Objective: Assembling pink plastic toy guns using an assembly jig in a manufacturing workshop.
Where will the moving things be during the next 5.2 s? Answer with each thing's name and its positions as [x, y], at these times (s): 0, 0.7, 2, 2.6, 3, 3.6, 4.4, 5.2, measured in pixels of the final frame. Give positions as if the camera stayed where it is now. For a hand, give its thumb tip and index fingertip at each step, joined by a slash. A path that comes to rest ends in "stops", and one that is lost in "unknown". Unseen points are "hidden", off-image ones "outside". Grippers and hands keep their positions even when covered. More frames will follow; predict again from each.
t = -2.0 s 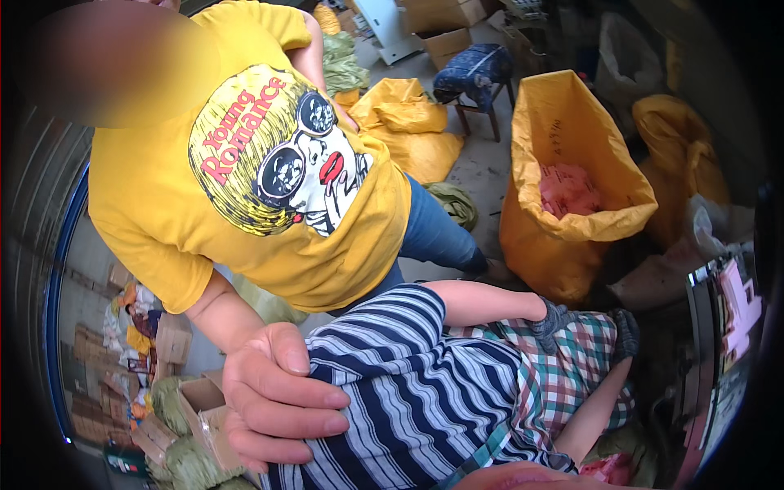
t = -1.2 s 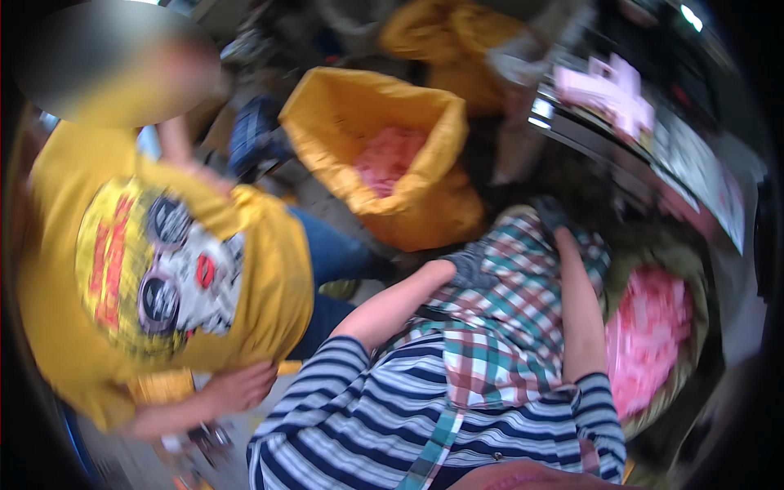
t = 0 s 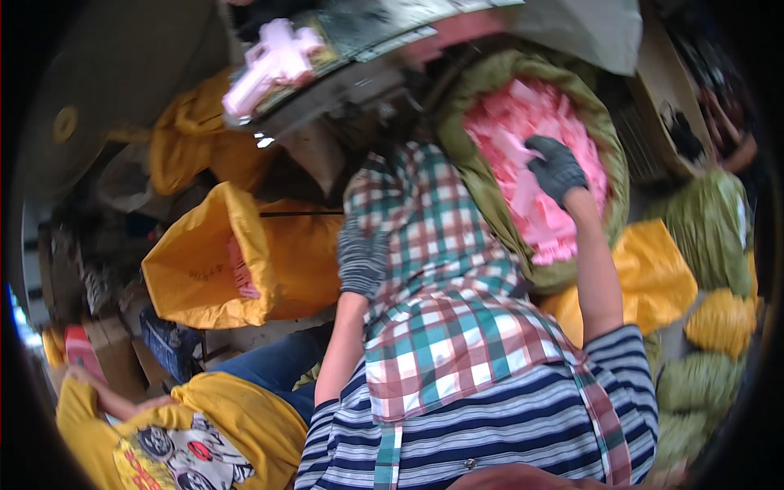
pink toy gun: [523, 171] [427, 179] [283, 63] [283, 63] [283, 63] [274, 55] hidden hidden
pink toy gun: hidden hidden hidden [457, 202] [389, 159] [343, 63] [281, 63] [281, 63]
left hand: [382, 236]/[356, 215] [339, 174]/[341, 154] [313, 244]/[301, 216] [426, 246]/[411, 190] [386, 205]/[366, 161] [270, 110]/[240, 79] [331, 249]/[321, 219] [364, 212]/[374, 204]
right hand: [526, 164]/[521, 146] [475, 207]/[469, 175] [536, 153]/[516, 126] [471, 177]/[455, 166] [438, 172]/[420, 147] [413, 84]/[392, 40] [539, 141]/[534, 108] [435, 222]/[406, 197]

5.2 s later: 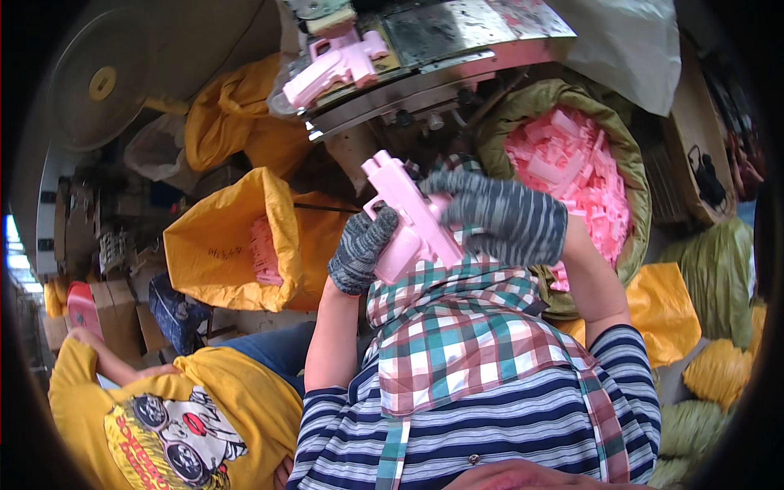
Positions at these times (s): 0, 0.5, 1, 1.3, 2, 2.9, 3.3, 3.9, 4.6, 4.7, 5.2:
pink toy gun: [339, 64] [345, 57] [225, 190] hidden hidden hidden hidden hidden hidden hidden hidden
pink toy gun: [410, 220] [456, 136] [333, 63] [337, 60] [337, 60] [337, 60] [328, 60] hidden hidden hidden hidden
pink toy gun: hidden hidden hidden hidden [523, 152] [455, 136] [395, 86] [334, 63] stops
pink toy gun: hidden hidden hidden hidden hidden hidden hidden hidden [503, 156] [457, 193] [429, 161]
left hand: [399, 214]/[407, 207] [319, 79]/[295, 52] [245, 211]/[212, 201] [294, 228]/[272, 208] [431, 233]/[421, 195] [307, 108]/[284, 83] [308, 109]/[289, 72] [310, 215]/[292, 196] [418, 222]/[409, 184] [426, 219]/[422, 188] [332, 158]/[328, 142]
right hand: [464, 232]/[441, 205] [508, 169]/[503, 124] [392, 64]/[367, 39] [456, 88]/[442, 66] [538, 137]/[532, 122] [501, 160]/[498, 123] [447, 105]/[432, 62] [491, 116]/[482, 88] [505, 160]/[510, 122] [465, 199]/[465, 143] [472, 193]/[468, 158]

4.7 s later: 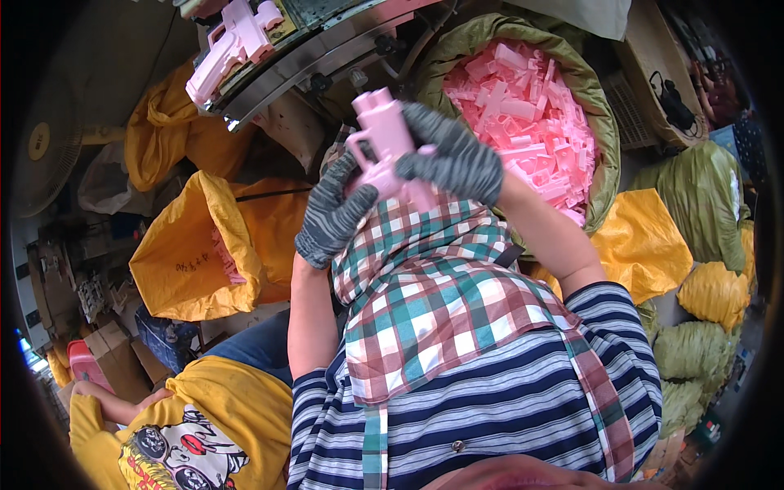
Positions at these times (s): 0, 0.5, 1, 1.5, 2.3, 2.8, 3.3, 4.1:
pink toy gun: [390, 153] [340, 126] [296, 55] [229, 51] [229, 51] [229, 51] [244, 37] hidden
pink toy gun: hidden hidden hidden hidden hidden [345, 177] [334, 83] [220, 44]
left hand: [366, 188]/[356, 155] [249, 149]/[242, 134] [224, 95]/[195, 70] [229, 226]/[199, 217] [328, 217]/[315, 191] [343, 205]/[334, 178] [237, 70]/[206, 46] [246, 203]/[211, 185]
right hand: [401, 158]/[392, 97] [405, 150]/[391, 112] [367, 71]/[346, 22] [327, 27]/[308, 10] [492, 94]/[488, 87] [390, 178]/[366, 163] [398, 101]/[378, 40] [266, 20]/[241, 14]

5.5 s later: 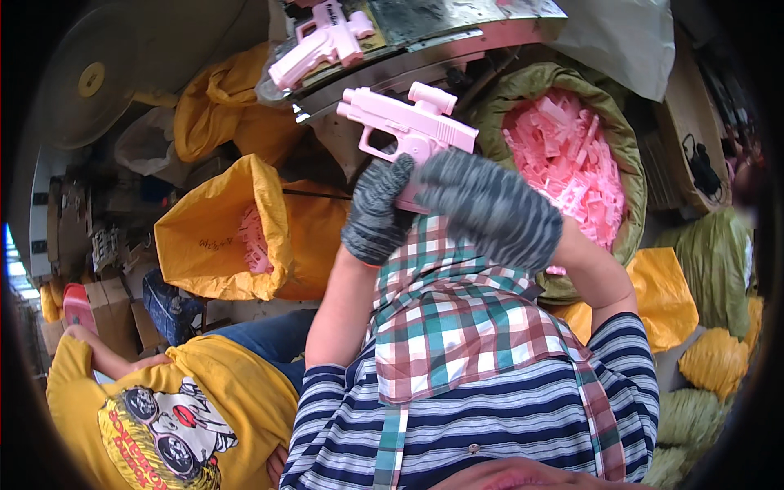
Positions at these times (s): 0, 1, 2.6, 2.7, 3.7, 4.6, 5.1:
pink toy gun: [323, 44] [223, 201] hidden hidden hidden hidden hidden
pink toy gun: [410, 132] [331, 45] [339, 33] [336, 31] hidden hidden hidden
pink toy gun: hidden hidden [459, 117] [440, 100] [325, 44] [325, 44] [332, 30]
pink toy gun: hidden hidden hidden hidden hidden [427, 166] [444, 84]
left hand: [404, 165]/[420, 148] [233, 214]/[193, 206] [331, 60]/[298, 30] [330, 56]/[300, 25] [336, 190]/[320, 168] [391, 175]/[391, 161] [319, 56]/[287, 32]
right hand: [451, 211]/[425, 196] [370, 32]/[347, 15] [506, 161]/[503, 114] [494, 145]/[490, 94] [562, 125]/[568, 110] [478, 189]/[462, 151] [491, 112]/[486, 63]

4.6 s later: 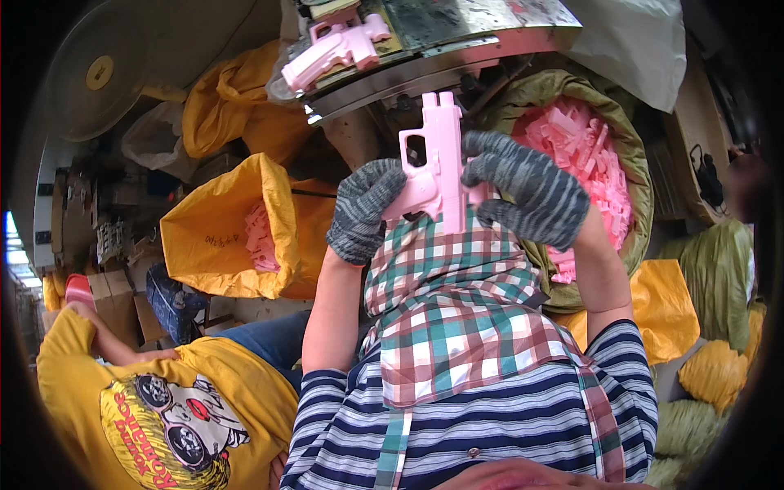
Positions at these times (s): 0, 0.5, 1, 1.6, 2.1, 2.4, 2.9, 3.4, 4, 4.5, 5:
pink toy gun: [339, 49] [343, 34] [238, 181] hidden hidden hidden hidden hidden hidden hidden hidden
pink toy gun: [435, 171] [452, 90] [346, 44] [336, 41] stops
left hand: [399, 181]/[400, 167] [330, 59]/[298, 34] [259, 197]/[220, 184] [422, 252]/[412, 213] [422, 246]/[413, 210] [422, 244]/[415, 214] unknown
right hand: [485, 198]/[470, 160] [500, 122]/[497, 73] [391, 34]/[369, 12] [422, 200]/[419, 187] [424, 199]/[419, 185] [424, 201]/[420, 186] [426, 200]/[421, 186] [433, 200]/[423, 188] [570, 178]/[570, 160] [569, 196]/[562, 184] [535, 186]/[531, 165]

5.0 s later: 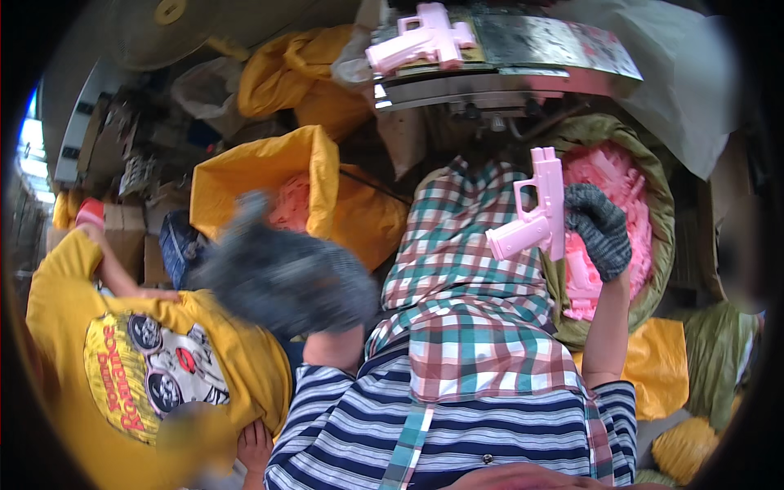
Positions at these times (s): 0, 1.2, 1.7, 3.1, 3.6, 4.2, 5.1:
pink toy gun: [424, 40] [400, 42] hidden hidden hidden hidden hidden
pink toy gun: [537, 214] [470, 71] [429, 47] [429, 47] [420, 35] hidden hidden
pink toy gun: hidden hidden hidden [498, 159] [487, 91] [437, 57] [437, 57]
left hand: [319, 273]/[323, 251] [382, 87]/[359, 54] [327, 186]/[311, 162] [418, 155]/[430, 149] [398, 69]/[383, 33] [355, 197]/[342, 174] [470, 205]/[477, 199]
right hand: [571, 220]/[571, 199] [516, 111]/[512, 61] [535, 93]/[524, 68] [523, 202]/[528, 174] [524, 141]/[526, 88] [545, 157]/[539, 120] [512, 235]/[514, 174]

